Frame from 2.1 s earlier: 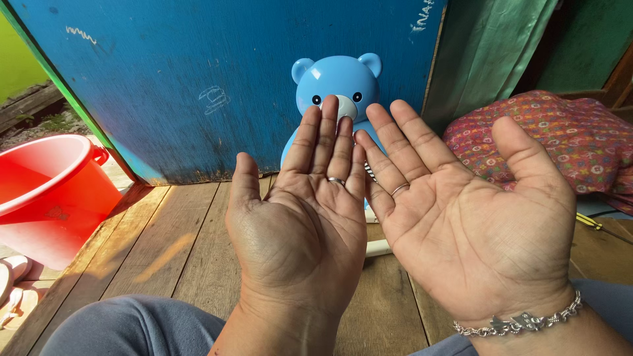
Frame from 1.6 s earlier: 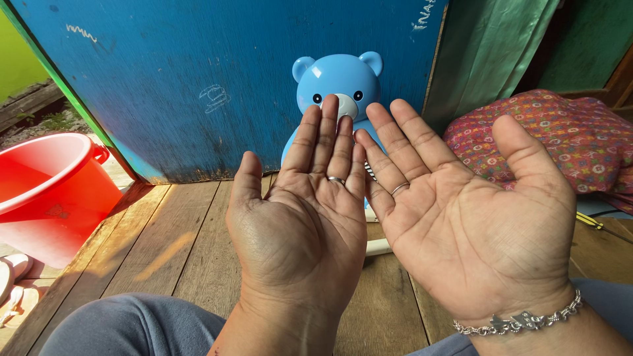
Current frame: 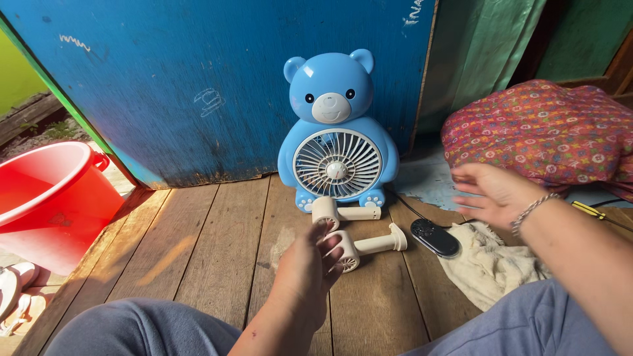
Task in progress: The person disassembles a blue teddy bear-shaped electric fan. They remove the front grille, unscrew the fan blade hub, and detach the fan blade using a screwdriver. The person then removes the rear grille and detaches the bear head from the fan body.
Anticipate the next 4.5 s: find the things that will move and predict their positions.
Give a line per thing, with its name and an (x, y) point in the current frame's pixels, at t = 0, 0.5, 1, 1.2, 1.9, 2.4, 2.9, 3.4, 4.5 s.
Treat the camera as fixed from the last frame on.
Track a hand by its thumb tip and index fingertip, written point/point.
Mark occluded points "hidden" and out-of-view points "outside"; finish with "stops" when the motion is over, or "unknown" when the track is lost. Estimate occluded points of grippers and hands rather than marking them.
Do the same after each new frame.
cream handheld fan with base: (367, 246) (364, 241) (365, 245) (365, 248) (346, 289) (366, 269) (364, 272) (363, 271) (365, 259)
cream handheld fan without base: (343, 213) (343, 213) (343, 213) (343, 213) (343, 213) (343, 213) (343, 213) (343, 216) (350, 231)
yellow-handled screwdriver: (593, 213) (561, 221) (551, 223) (518, 212) (430, 275) (432, 267) (441, 269) (427, 258) hidden
black oval controller: (434, 237) (434, 237) (434, 237) (434, 237) (434, 237) (434, 237) (447, 232) stops
left hand: (322, 224)/(336, 225) (344, 254)/(328, 247) (353, 276)/(325, 240) (354, 269)/(328, 234) (317, 302)/(312, 264) (340, 301)/(330, 244) (345, 300)/(322, 248) (339, 236)/(335, 216) (311, 160)/(292, 145)
right hand: (460, 172)/(456, 177) (561, 229)/(571, 225) (565, 231)/(563, 225) (537, 215)/(531, 212) (367, 300)/(373, 285) (387, 262)/(389, 246) (417, 248)/(414, 241) (421, 254)/(412, 246) (378, 274)/(372, 256)

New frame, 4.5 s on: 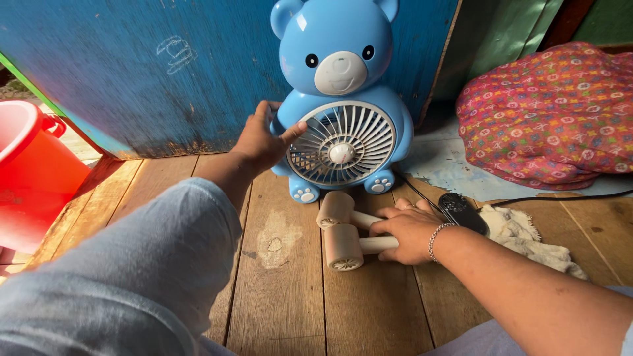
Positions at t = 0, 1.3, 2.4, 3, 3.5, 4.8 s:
blue teddy bear fan: (339, 104) (305, 160) (297, 163) (306, 161) (300, 157) (309, 151)
round white front grille: (341, 145) (324, 200) (322, 197) (327, 196) (324, 188) (328, 184)
small round white hub cap: (340, 153) (326, 205) (322, 204) (320, 214) (316, 203) (327, 191)
cream handheld fan with base: (368, 245) (444, 191) (429, 267) stops
cream handheld fan without base: (352, 215) (455, 169) (464, 190) stops
left hand: (307, 129)/(283, 110) (254, 198)/(247, 174) (258, 187)/(243, 162) (262, 184)/(248, 156) (261, 174)/(246, 150) (264, 164)/(251, 147)
right hand: (383, 262)/(375, 241) (448, 211)/(459, 189) (323, 204)/(342, 185) (337, 205)/(321, 188) (340, 190)/(316, 179) (330, 195)/(326, 180)

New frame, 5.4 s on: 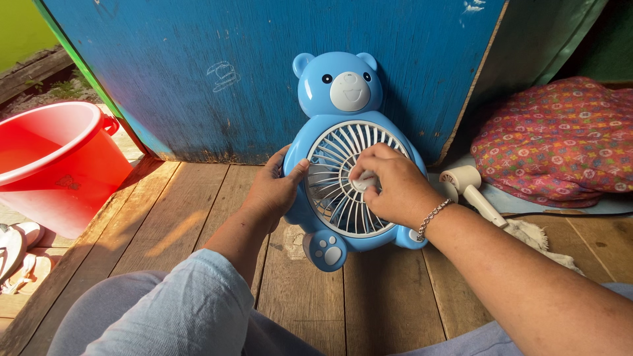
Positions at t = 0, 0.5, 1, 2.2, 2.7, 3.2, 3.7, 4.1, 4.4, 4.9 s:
round white front grille: (360, 179) (361, 181) (359, 181) (361, 182) (348, 190) (340, 195) (345, 195) (422, 177) (416, 218) (433, 219)
small round white hub cap: (364, 180) (365, 180) (451, 238) (436, 272) stops
left hand: (305, 162)/(293, 151) (307, 163)/(295, 150) (303, 165)/(292, 151) (308, 162)/(296, 149) (307, 161)/(299, 147) (308, 159)/(300, 144) (307, 158)/(299, 144) (307, 159)/(297, 145) (308, 158)/(295, 144) (312, 151)/(290, 145)
right hand: (363, 192)/(353, 180) (362, 194)/(358, 170) (440, 245)/(454, 235) (360, 197)/(373, 176) (361, 203)/(375, 166) (363, 203)/(370, 167) (379, 200)/(382, 165) (438, 183)/(448, 173) (433, 218)/(437, 215) (436, 218)/(431, 215)

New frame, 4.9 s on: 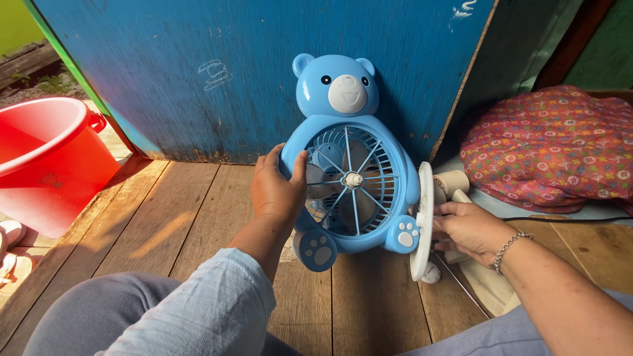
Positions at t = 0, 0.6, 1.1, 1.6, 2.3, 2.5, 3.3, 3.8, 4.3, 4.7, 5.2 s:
blue teddy bear fan: (346, 152) (350, 151) (348, 146) (353, 153) (354, 153) (355, 155) (360, 152) (362, 152) (353, 153) stops
round white front grille: (424, 222) (406, 261) (406, 261) (406, 261) (406, 261) (406, 261) (406, 261) (407, 287) (408, 308) stops
cream handheld fan without base: (456, 188) (463, 200) (452, 196) (431, 176) (429, 168) stops
yellow-handled screwdriver: (454, 276) (454, 276) (454, 276) (454, 276) (454, 276) (454, 276) (454, 276) (454, 280) (455, 285) (511, 155) (454, 206)
left hand: (306, 152)/(284, 146) (309, 148)/(286, 145) (310, 147)/(287, 144) (311, 152)/(290, 147) (314, 156)/(294, 149) (313, 162)/(292, 154) (322, 156)/(297, 149) (324, 159)/(298, 149) (321, 163)/(291, 153) (320, 165)/(288, 156) (331, 185)/(286, 159)
right hand: (428, 221)/(422, 218) (481, 207)/(482, 205) (466, 226)/(465, 203) (435, 199)/(440, 186) (401, 170)/(404, 165) (370, 193)/(375, 182) (441, 201)/(441, 198) (425, 255)/(430, 246) (421, 261)/(432, 250) (477, 168)/(485, 161) (435, 210)/(424, 199)

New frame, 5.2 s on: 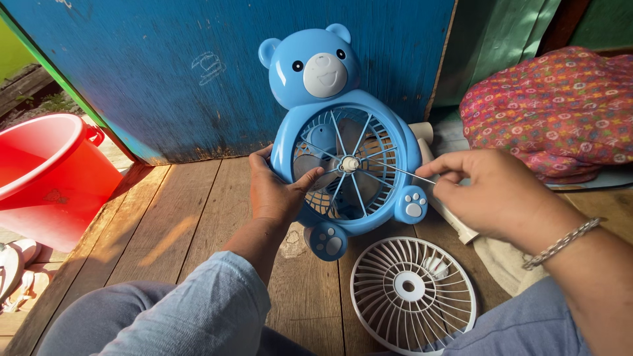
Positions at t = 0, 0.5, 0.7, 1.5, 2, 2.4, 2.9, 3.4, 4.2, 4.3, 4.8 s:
blue teddy bear fan: (338, 135) (339, 137) (339, 136) (346, 136) (349, 138) (349, 142) (346, 142) (342, 144) stops
yellow-handled screwdriver: (440, 185) (429, 185) (429, 186) (434, 184) (432, 181) (447, 212) (415, 232) (414, 252) (408, 258) (409, 259) (415, 259)
left hand: (323, 172)/(274, 150) (325, 175)/(276, 152) (325, 175)/(276, 152) (331, 175)/(285, 151) (334, 178)/(286, 153) (320, 173)/(284, 159) (309, 171)/(281, 154) (315, 190)/(273, 167) (359, 213)/(331, 189) (354, 210)/(326, 192) (372, 202)/(348, 196)
right hand: (431, 189)/(421, 178) (425, 190)/(414, 186) (428, 190)/(416, 187) (431, 187)/(428, 186) (436, 186)/(428, 181) (430, 200)/(404, 198) (404, 218)/(387, 209) (397, 227)/(381, 224) (395, 237)/(380, 229) stops

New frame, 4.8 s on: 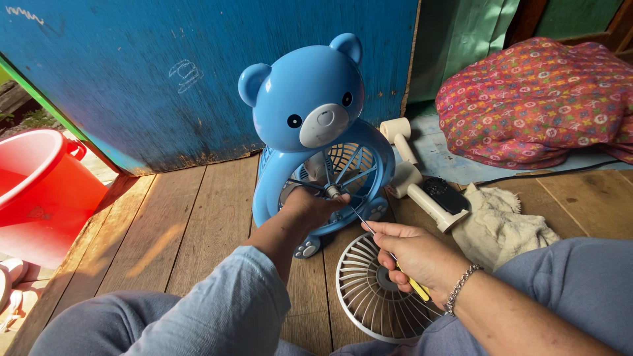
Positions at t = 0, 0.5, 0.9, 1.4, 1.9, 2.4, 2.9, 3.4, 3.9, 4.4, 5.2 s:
yellow-handled screwdriver: (392, 254) (392, 252) (392, 254) (392, 252) (385, 237) (394, 262) (384, 257) (384, 255) (387, 255) (396, 253) (396, 255)
left hand: (351, 202)/(329, 198) (349, 201)/(328, 194) (348, 202)/(330, 190) (348, 199)/(331, 190) (349, 200)/(329, 183) (349, 201)/(333, 187) (347, 204)/(333, 190) (348, 203)/(332, 190) (346, 202)/(334, 195) (347, 202)/(331, 191) (346, 202)/(338, 197)
right hand: (375, 236)/(362, 228) (375, 234)/(362, 225) (376, 232)/(362, 224) (379, 232)/(364, 225) (386, 219)/(382, 214) (375, 236)/(369, 229) (364, 226)/(351, 216) (364, 225)/(351, 216) (362, 216)/(348, 212) (366, 215)/(355, 210) (364, 215)/(354, 207)

